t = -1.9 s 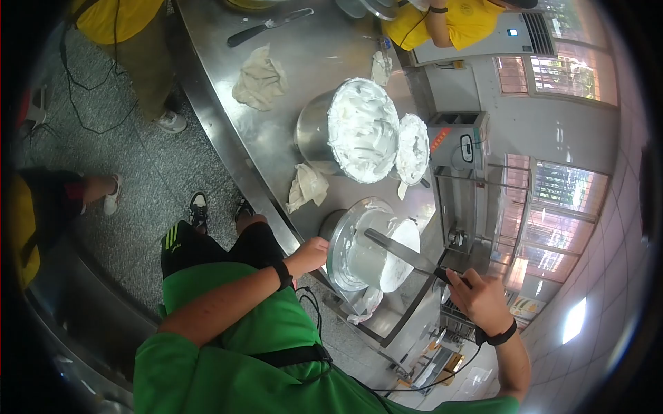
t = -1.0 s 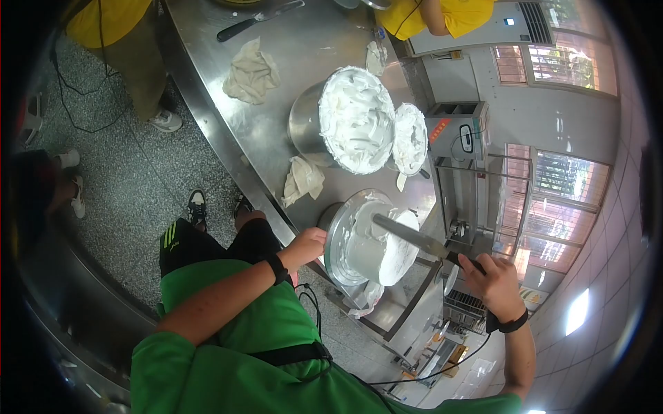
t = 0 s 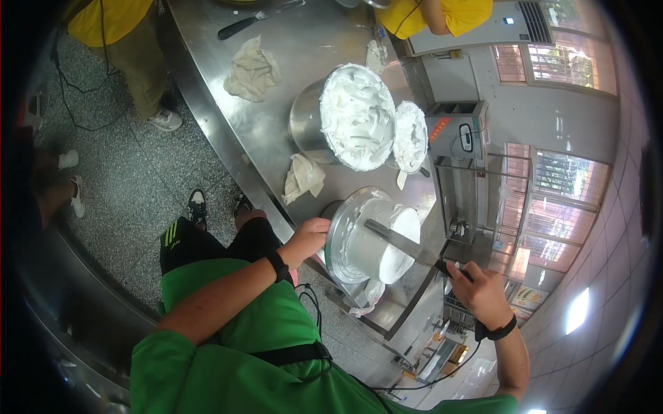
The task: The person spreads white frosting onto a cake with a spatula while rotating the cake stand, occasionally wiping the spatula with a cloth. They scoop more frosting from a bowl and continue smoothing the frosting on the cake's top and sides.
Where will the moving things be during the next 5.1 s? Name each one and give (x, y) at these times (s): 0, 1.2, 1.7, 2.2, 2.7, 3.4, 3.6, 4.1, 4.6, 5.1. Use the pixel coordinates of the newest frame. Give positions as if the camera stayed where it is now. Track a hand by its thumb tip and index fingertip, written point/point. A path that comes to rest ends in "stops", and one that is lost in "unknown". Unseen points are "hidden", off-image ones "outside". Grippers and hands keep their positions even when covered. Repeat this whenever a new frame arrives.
long metal icing spatula with black handle: (414, 250) (399, 250) (401, 242) (419, 237) (339, 166) (337, 258) (331, 252) (319, 230) (303, 226) (311, 278)
beige wiping cloth: (304, 177) (304, 177) (304, 177) (304, 177) (304, 177) (304, 177) (306, 179) (305, 187) (310, 195) (304, 179)
left hand: (327, 238)/(336, 227) (328, 237)/(336, 228) (329, 236)/(336, 228) (324, 239)/(330, 232) (273, 233)/(285, 229) (287, 198)/(279, 188) (303, 193)/(291, 183) (292, 193)/(295, 190) (308, 216)/(303, 216) (304, 182)/(300, 184)
right hand: (456, 282)/(453, 265) (446, 278)/(442, 263) (456, 274)/(443, 256) (462, 291)/(460, 265) (316, 232)/(333, 213) (337, 308)/(346, 293) (328, 300)/(332, 286) (318, 278)/(312, 265) (307, 264)/(295, 257) (325, 320)/(316, 316)

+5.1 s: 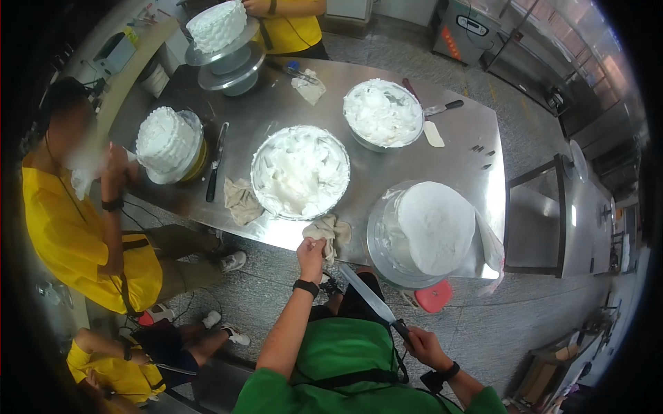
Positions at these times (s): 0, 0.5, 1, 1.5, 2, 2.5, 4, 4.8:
long metal icing spatula with black handle: (378, 305) (375, 326) (401, 260) (368, 252) (379, 208) (385, 198) (374, 265) (366, 236)
left hand: (324, 238)/(321, 243) (348, 249)/(346, 236) (365, 275)/(372, 273) (387, 281)/(385, 281) (392, 294)/(396, 292) (385, 284)/(388, 280) (372, 277)/(375, 261) (372, 278)/(374, 262)
right hand: (409, 336)/(401, 334) (432, 357)/(421, 348) (485, 297)/(454, 278) (429, 263)/(391, 253) (441, 230)/(409, 203) (435, 212)/(414, 193) (427, 275)/(396, 266) (416, 239)/(385, 231)

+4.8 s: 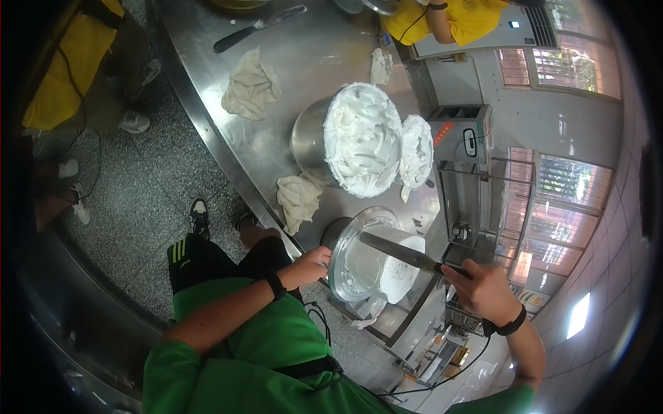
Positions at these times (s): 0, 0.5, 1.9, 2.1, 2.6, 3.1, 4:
long metal icing spatula with black handle: (412, 257) (445, 226) (426, 243) (423, 245) (418, 243) (416, 248) (401, 266)
left hand: (329, 273)/(335, 259) (328, 276)/(333, 264) (324, 282)/(330, 276) (325, 281)/(330, 277) (323, 281)/(328, 275) (325, 280)/(327, 276) (327, 279)/(326, 280)
right hand: (462, 286)/(448, 269) (480, 259)/(477, 245) (468, 270)/(464, 255) (465, 273)/(461, 257) (457, 269)/(454, 252) (454, 272)/(451, 257) (449, 295)/(441, 277)

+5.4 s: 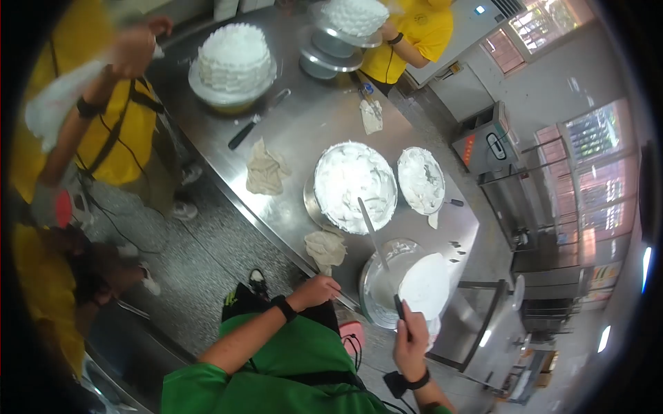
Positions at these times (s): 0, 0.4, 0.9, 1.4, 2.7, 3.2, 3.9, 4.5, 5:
long metal icing spatula with black handle: (382, 259) (350, 226) (352, 255) (366, 314) (335, 294) (360, 335) (480, 302) (429, 262) (420, 251)
left hand: (330, 292)/(338, 289) (295, 292)/(306, 288) (293, 290)/(305, 287) (307, 270)/(304, 267) (325, 260)/(319, 263) (330, 260)/(329, 251) (341, 296)/(342, 295) (356, 309)/(360, 301) (356, 306)/(361, 300)
right hand: (401, 323)/(404, 304) (350, 286)/(361, 268) (355, 310)/(364, 294) (383, 363)/(386, 348) (349, 324)/(340, 316) (386, 373)/(376, 365) (496, 324)/(493, 308) (469, 276)/(465, 265) (454, 255)/(452, 250)

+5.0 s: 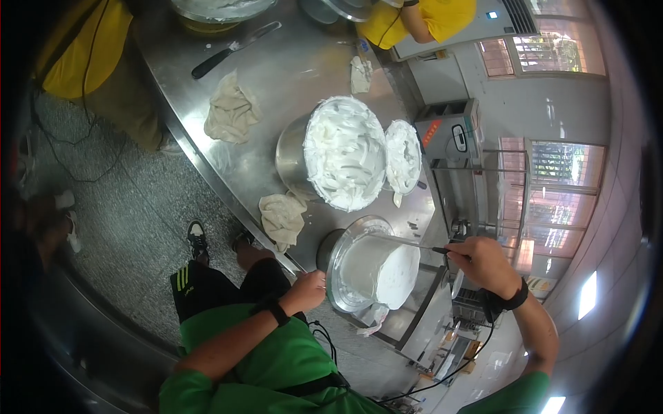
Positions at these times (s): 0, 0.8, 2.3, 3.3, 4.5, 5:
left hand: (322, 289)/(327, 282) (320, 282)/(326, 275) (327, 273)/(337, 251) (331, 263)/(332, 242) (331, 271)/(330, 250) (332, 269)/(334, 247)

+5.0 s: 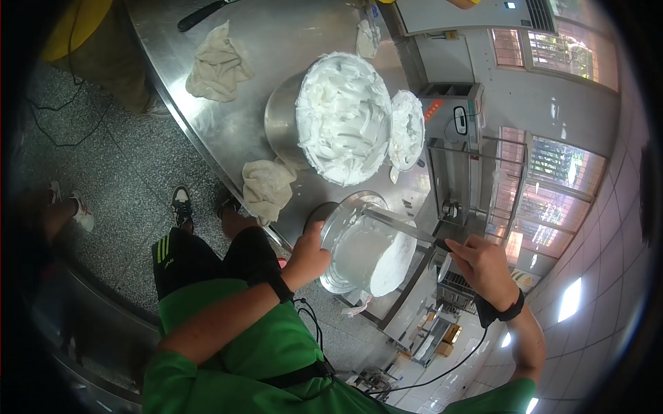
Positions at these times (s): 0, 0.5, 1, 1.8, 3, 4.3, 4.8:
long metal icing spatula with black handle: (412, 232) (412, 233) (411, 237) (407, 240) (410, 247) (301, 288) (324, 335)
left hand: (321, 248)/(324, 223) (322, 237)/(328, 213) (323, 238)/(329, 213) (322, 239)/(329, 215) (276, 256)/(286, 246) (241, 290)/(250, 285) (252, 315)/(257, 310)
right hand: (456, 257)/(451, 244) (454, 260)/(451, 247) (452, 263)/(450, 250) (454, 265)/(447, 254) (427, 322)/(425, 304) (307, 338)/(317, 325) (327, 369)/(340, 361)

